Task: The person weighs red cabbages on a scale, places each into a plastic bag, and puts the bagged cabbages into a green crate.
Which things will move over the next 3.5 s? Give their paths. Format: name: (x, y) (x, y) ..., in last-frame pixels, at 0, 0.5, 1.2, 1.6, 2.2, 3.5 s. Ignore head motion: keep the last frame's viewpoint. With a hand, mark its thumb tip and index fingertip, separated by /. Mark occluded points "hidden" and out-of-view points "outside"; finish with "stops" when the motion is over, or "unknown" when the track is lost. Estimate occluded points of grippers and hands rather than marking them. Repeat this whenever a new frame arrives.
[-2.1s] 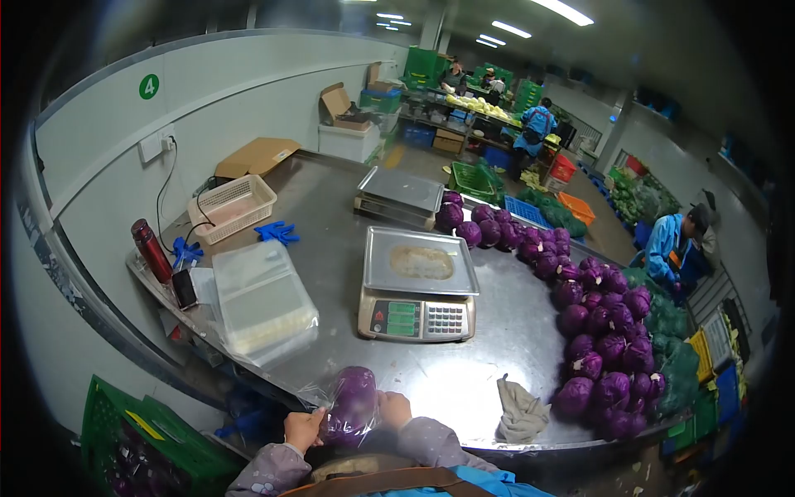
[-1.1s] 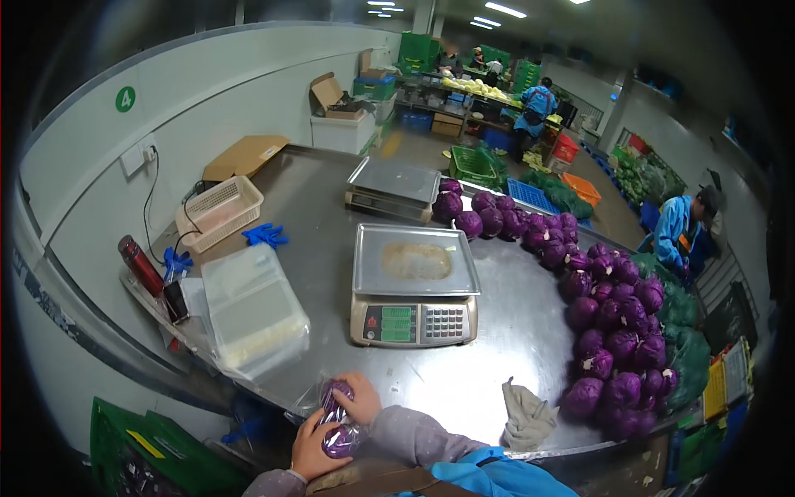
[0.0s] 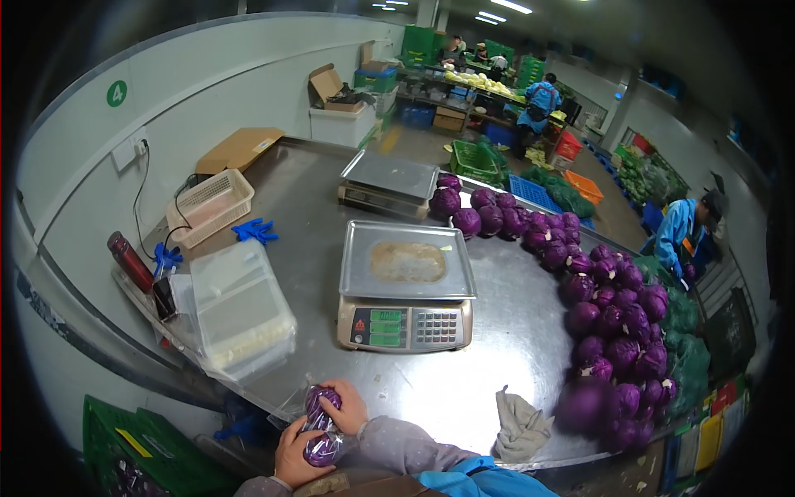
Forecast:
red cabbage: (322, 424) (250, 424) hidden hidden hidden hidden
clear plastic bag: (317, 421) (250, 417) hidden hidden hidden hidden
clear plastic bag: hidden hidden hidden hidden (244, 304) (262, 340)
left hand: (334, 466)/(320, 436) (223, 419)/(209, 387) unknown
right hand: (322, 399)/(326, 386) (269, 404)/(258, 390) unknown

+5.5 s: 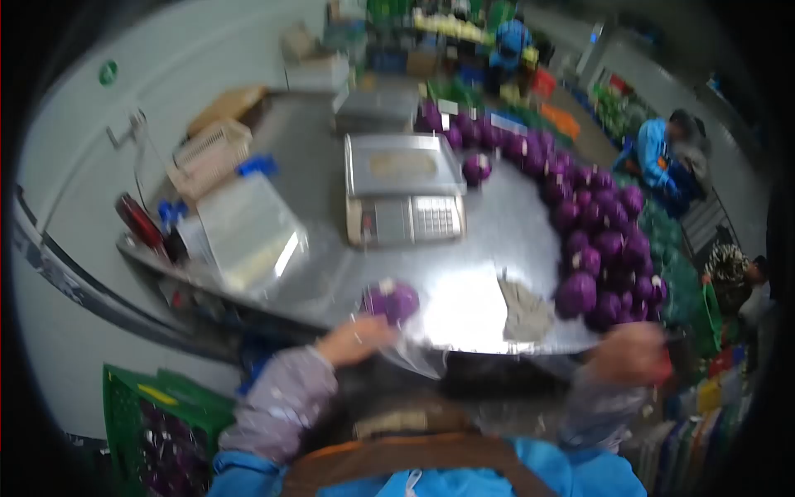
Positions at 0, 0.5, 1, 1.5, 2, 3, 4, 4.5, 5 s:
red cabbage: (390, 303) (394, 301) (404, 318) (375, 318) (146, 406) hidden hidden hidden hidden
clear plastic bag: (397, 329) (392, 308) (403, 321) (371, 312) (137, 401) hidden hidden hidden hidden
red cabbage: (452, 139) (452, 139) (452, 139) (452, 139) (452, 139) (452, 139) (448, 133) (454, 133) (427, 149)
left hand: (388, 343)/(395, 340) (367, 310)/(378, 324) (388, 315)/(400, 282) (364, 315)/(363, 300) (159, 440)/(145, 411) unknown
right hand: (514, 365)/(508, 359) (419, 313)/(419, 294) (417, 301)/(415, 299) (403, 311)/(392, 321) (212, 424)/(185, 388) unknown

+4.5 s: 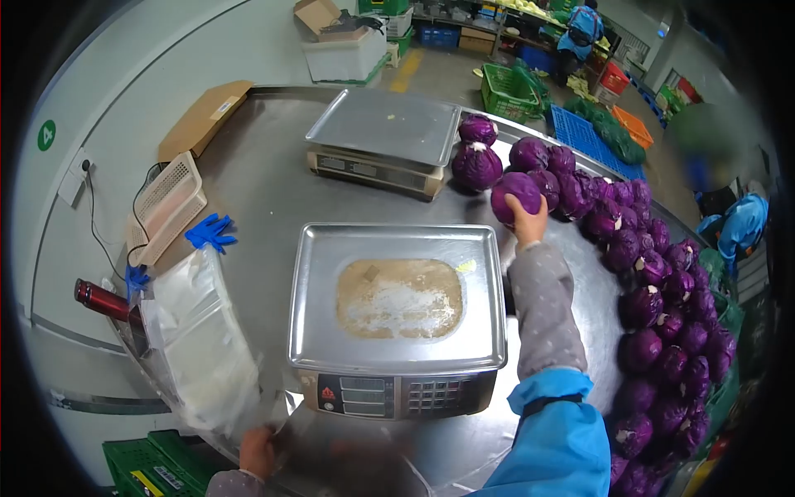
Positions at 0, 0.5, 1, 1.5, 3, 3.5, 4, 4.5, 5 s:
red cabbage: (515, 198) (438, 315) (407, 291) (369, 368) (323, 496) (323, 496) (323, 496) (323, 496) (340, 490)
clear plastic bag: hidden (209, 377) (234, 441) (304, 453) outside outside outside outside (331, 496)
left hand: (273, 445)/(273, 437) (245, 448)/(248, 445) (218, 453)/(223, 435) (283, 461)/(285, 440) outside outside outside outside (300, 493)/(300, 493)
right hand: (507, 198)/(534, 188) (453, 355)/(452, 267) (412, 298)/(456, 234) (397, 382)/(366, 328) unknown

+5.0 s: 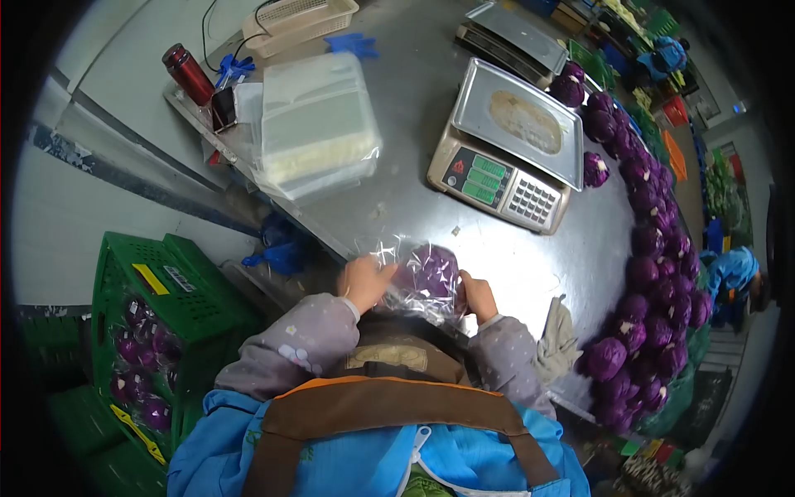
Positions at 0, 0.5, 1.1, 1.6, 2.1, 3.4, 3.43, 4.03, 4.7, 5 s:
red cabbage: (430, 273) (360, 239) (122, 400) (133, 354) hidden hidden hidden hidden hidden hidden
clear plastic bag: (420, 278) (356, 237) (117, 399) (130, 351) hidden hidden hidden hidden hidden hidden
red cabbage: (650, 247) (650, 247) (650, 247) (650, 247) (650, 247) (652, 239) (652, 240) (620, 272) (561, 255) (537, 273)
clear plastic bag: hidden hidden hidden hidden hidden (326, 117) (333, 113) (360, 116) (391, 200) (383, 211)
left hand: (396, 264)/(389, 269) (327, 258)/(320, 207) (111, 403)/(115, 394) (150, 366)/(142, 362) unknown
right hand: (462, 271)/(462, 289) (404, 235)/(383, 228) (146, 374)/(137, 369) (153, 362)/(146, 359) unknown

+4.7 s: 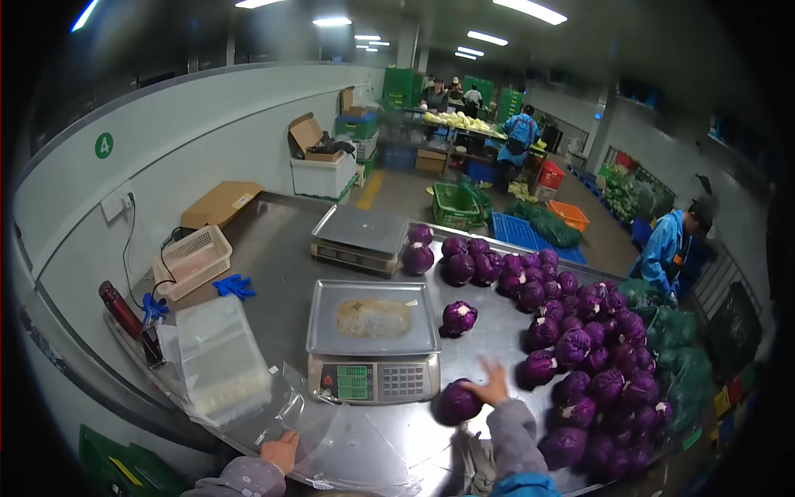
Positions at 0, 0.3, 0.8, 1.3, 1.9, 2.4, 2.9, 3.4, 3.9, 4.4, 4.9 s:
red cabbage: (460, 401) (442, 427) (427, 442) (344, 460) (310, 462) (310, 462) (310, 462) (328, 462) (292, 456) hidden hidden
clear plastic bag: (288, 416) (284, 426) (301, 415) (301, 443) (302, 495) outside (324, 487) (326, 467) (296, 457) hidden hidden
left hand: (290, 453)/(295, 436) (273, 449)/(277, 432) (296, 451)/(299, 434) (350, 496)/(355, 464) outside outside outside (295, 461)/(288, 454) (279, 474)/(273, 439) unknown
right hand: (466, 392)/(484, 365) (429, 417)/(447, 395) (438, 427)/(417, 426) (367, 457)/(350, 454) outside outside outside (356, 448)/(365, 453) (320, 440)/(309, 443) unknown

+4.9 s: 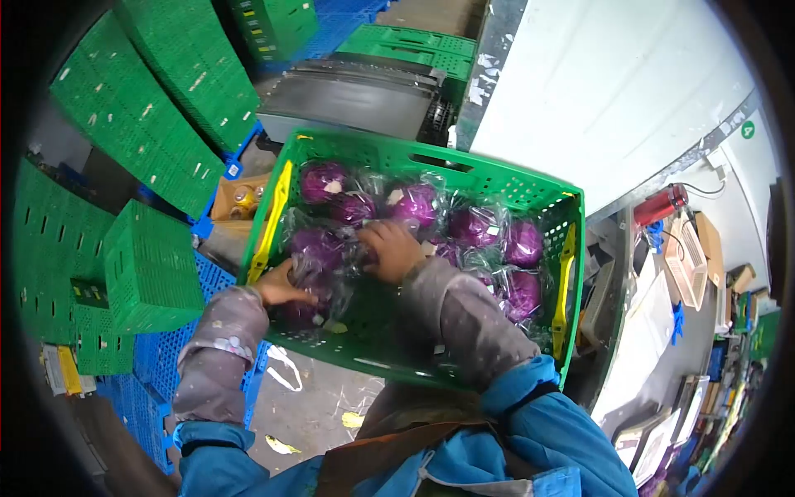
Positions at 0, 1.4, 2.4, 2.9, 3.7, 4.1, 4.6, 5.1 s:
red cabbage: hidden outside outside (596, 496) (589, 489) stops
clear plastic bag: hidden (638, 334) (628, 409) (630, 468) outside outside outside outside
left hand: (312, 299)/(301, 264) (623, 343)/(620, 337) (610, 422)/(623, 419) outside outside outside (559, 496)/outside outside
right hand: (371, 268)/(356, 244) outside outside outside/(599, 488) outside outside outside outside

